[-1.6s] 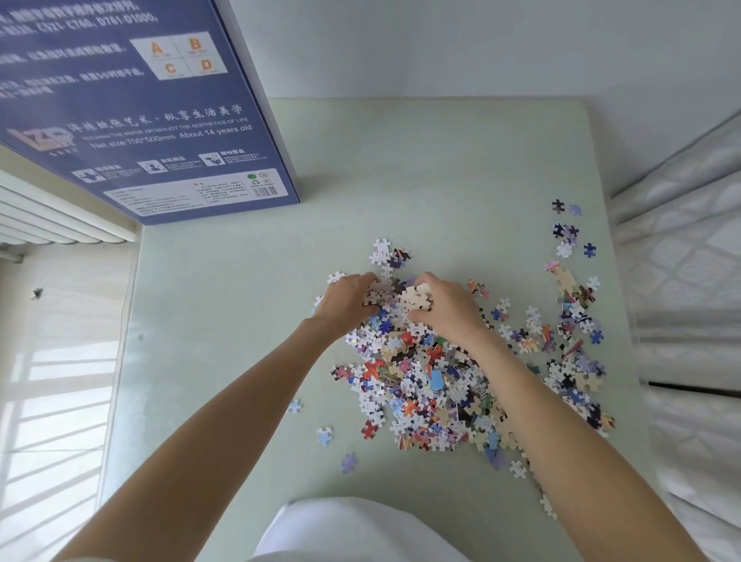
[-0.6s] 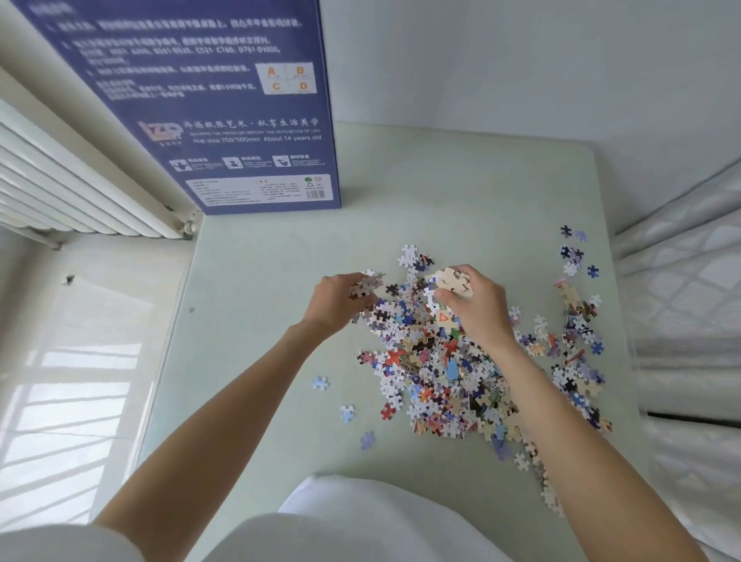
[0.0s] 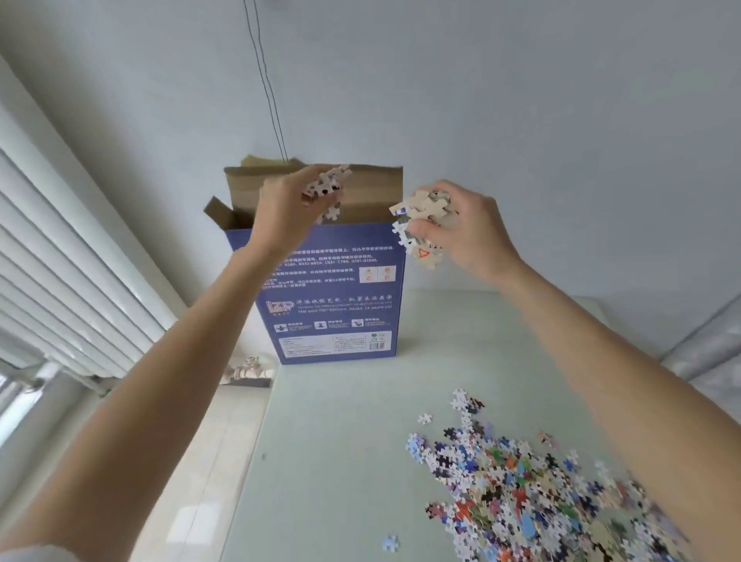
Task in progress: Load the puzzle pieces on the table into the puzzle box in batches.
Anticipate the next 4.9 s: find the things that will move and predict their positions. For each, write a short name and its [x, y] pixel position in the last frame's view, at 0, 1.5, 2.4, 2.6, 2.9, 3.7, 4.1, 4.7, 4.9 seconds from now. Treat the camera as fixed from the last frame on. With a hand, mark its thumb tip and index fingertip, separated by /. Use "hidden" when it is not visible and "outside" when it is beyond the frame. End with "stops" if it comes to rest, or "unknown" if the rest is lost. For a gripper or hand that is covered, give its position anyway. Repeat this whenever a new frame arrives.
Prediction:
handful of puzzle pieces: hidden hidden hidden hidden hidden [459, 471] [448, 469] [445, 451] [419, 389]
handful of puzzle pieces: hidden hidden hidden hidden hidden [493, 474] [489, 463] [524, 452] [507, 399]
left hand: [339, 194]/[336, 171] [307, 217]/[312, 215] [472, 482]/[431, 425] [477, 478]/[443, 437] [471, 484]/[443, 436] [471, 481]/[460, 457] [457, 474]/[453, 463] [458, 454]/[461, 449] [428, 393]/[434, 384]
right hand: [410, 229]/[415, 207] [360, 194]/[342, 200] [540, 493]/[553, 455] [526, 471]/[548, 433] [485, 482]/[505, 430] [483, 487]/[485, 448] [483, 467]/[482, 443] [510, 456]/[510, 439] [490, 404]/[493, 400]

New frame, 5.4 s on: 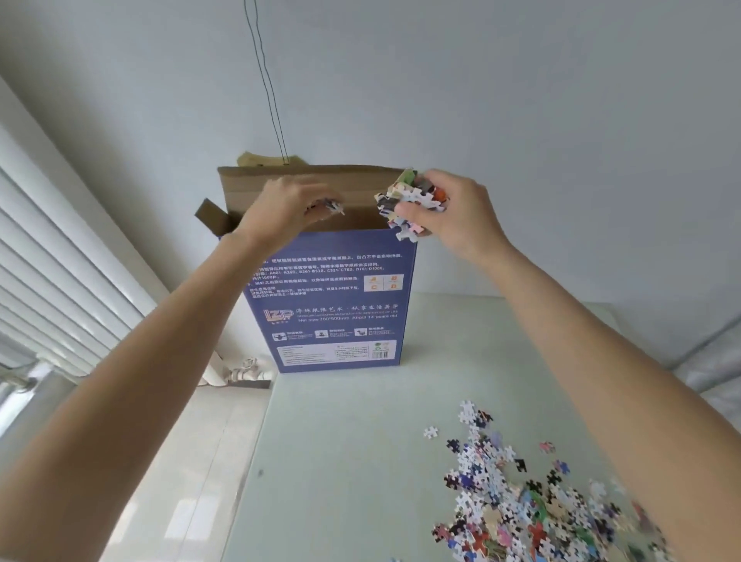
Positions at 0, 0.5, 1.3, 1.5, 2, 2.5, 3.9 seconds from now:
handful of puzzle pieces: [410, 203] [360, 194] hidden hidden hidden hidden hidden
left hand: [329, 213]/[336, 201] [314, 217]/[318, 218] [339, 248]/[346, 233] [399, 333]/[400, 309] [467, 488]/[425, 431] [486, 469]/[451, 418] [512, 529]/[487, 481]
right hand: [394, 209]/[403, 197] [348, 199]/[353, 185] [397, 205]/[373, 207] [458, 311]/[442, 306] [536, 492]/[527, 447] [473, 420]/[453, 400] [531, 515]/[517, 477]

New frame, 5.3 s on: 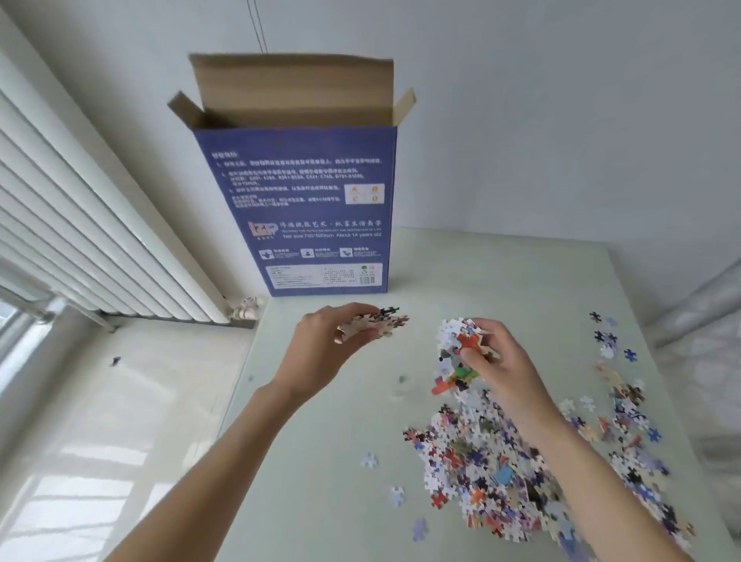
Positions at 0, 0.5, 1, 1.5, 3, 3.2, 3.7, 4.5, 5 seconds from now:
handful of puzzle pieces: [373, 323] [283, 83] hidden hidden hidden hidden hidden hidden hidden
handful of puzzle pieces: [460, 351] [374, 76] [316, 82] [318, 109] hidden hidden hidden hidden hidden
handful of puzzle pieces: hidden hidden hidden hidden hidden hidden [467, 435] [458, 432] [464, 420]
left hand: [376, 333]/[376, 314] [289, 89]/[290, 74] [286, 117]/[291, 113] [277, 123]/[285, 123] [461, 450]/[433, 398] [462, 461]/[447, 405] [448, 452]/[445, 414] [437, 449]/[429, 414] [439, 441]/[434, 410]
right hand: [460, 348]/[462, 325] [378, 68]/[382, 38] [320, 86]/[305, 57] [318, 110]/[297, 95] [472, 469]/[484, 413] [486, 464]/[492, 414] [464, 457]/[462, 389] [458, 455]/[452, 410] [461, 427]/[456, 402]

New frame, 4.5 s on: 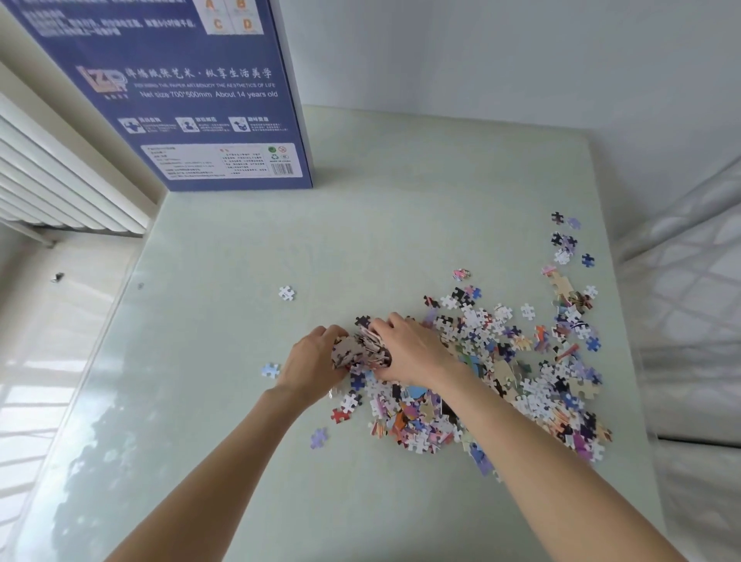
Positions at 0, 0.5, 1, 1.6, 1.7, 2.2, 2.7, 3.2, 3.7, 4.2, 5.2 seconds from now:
handful of puzzle pieces: [345, 351] [342, 346] [310, 331] [187, 130] outside outside hidden hidden hidden hidden hidden
handful of puzzle pieces: [374, 346] [379, 333] [396, 327] [318, 123] outside outside outside outside hidden hidden hidden
left hand: [349, 364]/[346, 328] [350, 356]/[348, 324] [323, 344]/[321, 305] [203, 147]/[214, 97] [128, 0]/outside outside outside outside outside [217, 210]/[212, 184] [332, 432]/[322, 364]
right hand: [370, 371]/[371, 324] [373, 341]/[373, 314] [390, 337]/[390, 318] [297, 151]/[305, 135] [241, 28]/[252, 6] outside outside outside outside [251, 211]/[249, 192] [371, 405]/[354, 371]

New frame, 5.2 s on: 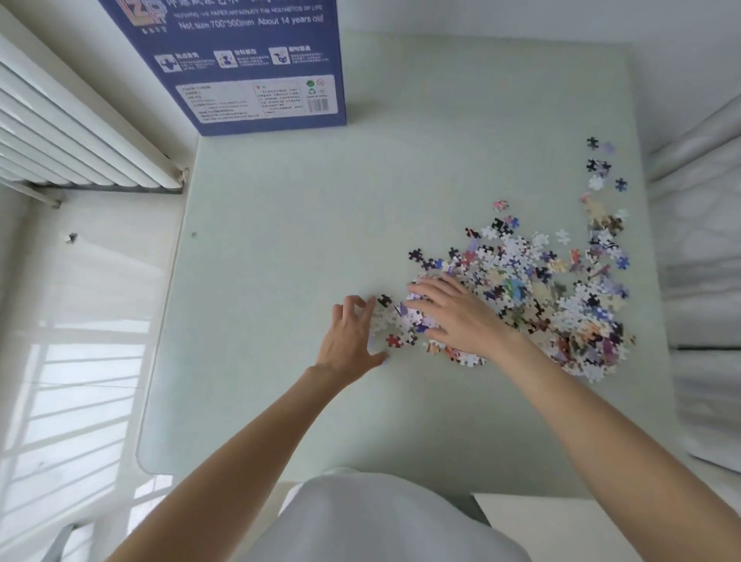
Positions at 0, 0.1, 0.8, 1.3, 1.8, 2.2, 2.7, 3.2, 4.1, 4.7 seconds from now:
handful of puzzle pieces: hidden hidden [422, 295] [432, 294] [426, 296] [433, 302] [426, 297] [407, 288] [277, 35] outside
handful of puzzle pieces: hidden hidden [452, 298] [469, 284] [485, 278] [460, 291] [465, 284] [484, 276] [448, 98] outside
left hand: [390, 350]/[374, 294] [396, 342]/[388, 295] [431, 313]/[413, 267] [444, 320]/[432, 267] [435, 310]/[427, 277] [448, 316]/[430, 288] [432, 302]/[429, 288] [417, 295]/[413, 280] [294, 59]/[289, 26] outside
right hand: [423, 326]/[404, 298] [435, 320]/[419, 292] [435, 321]/[441, 276] [465, 297]/[467, 254] [475, 289]/[479, 249] [450, 311]/[456, 263] [461, 288]/[462, 273] [479, 278]/[476, 258] [427, 106]/[431, 72] outside

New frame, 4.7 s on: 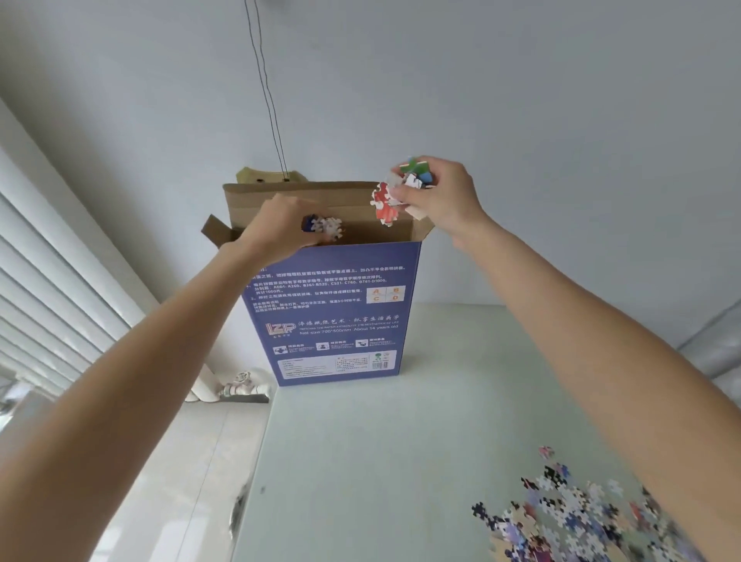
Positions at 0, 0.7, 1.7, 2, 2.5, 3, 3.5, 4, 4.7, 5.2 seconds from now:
handful of puzzle pieces: [401, 192] [342, 231] hidden hidden hidden hidden hidden hidden hidden hidden
left hand: [328, 234]/[332, 218] [317, 234]/[317, 233] [472, 517]/[469, 483] outside outside outside outside/[516, 560] outside outside outside
right hand: [391, 192]/[391, 173] [342, 240]/[338, 229] [541, 535]/[526, 516] outside outside outside outside/[546, 533] outside outside/[524, 539] outside/[553, 545]

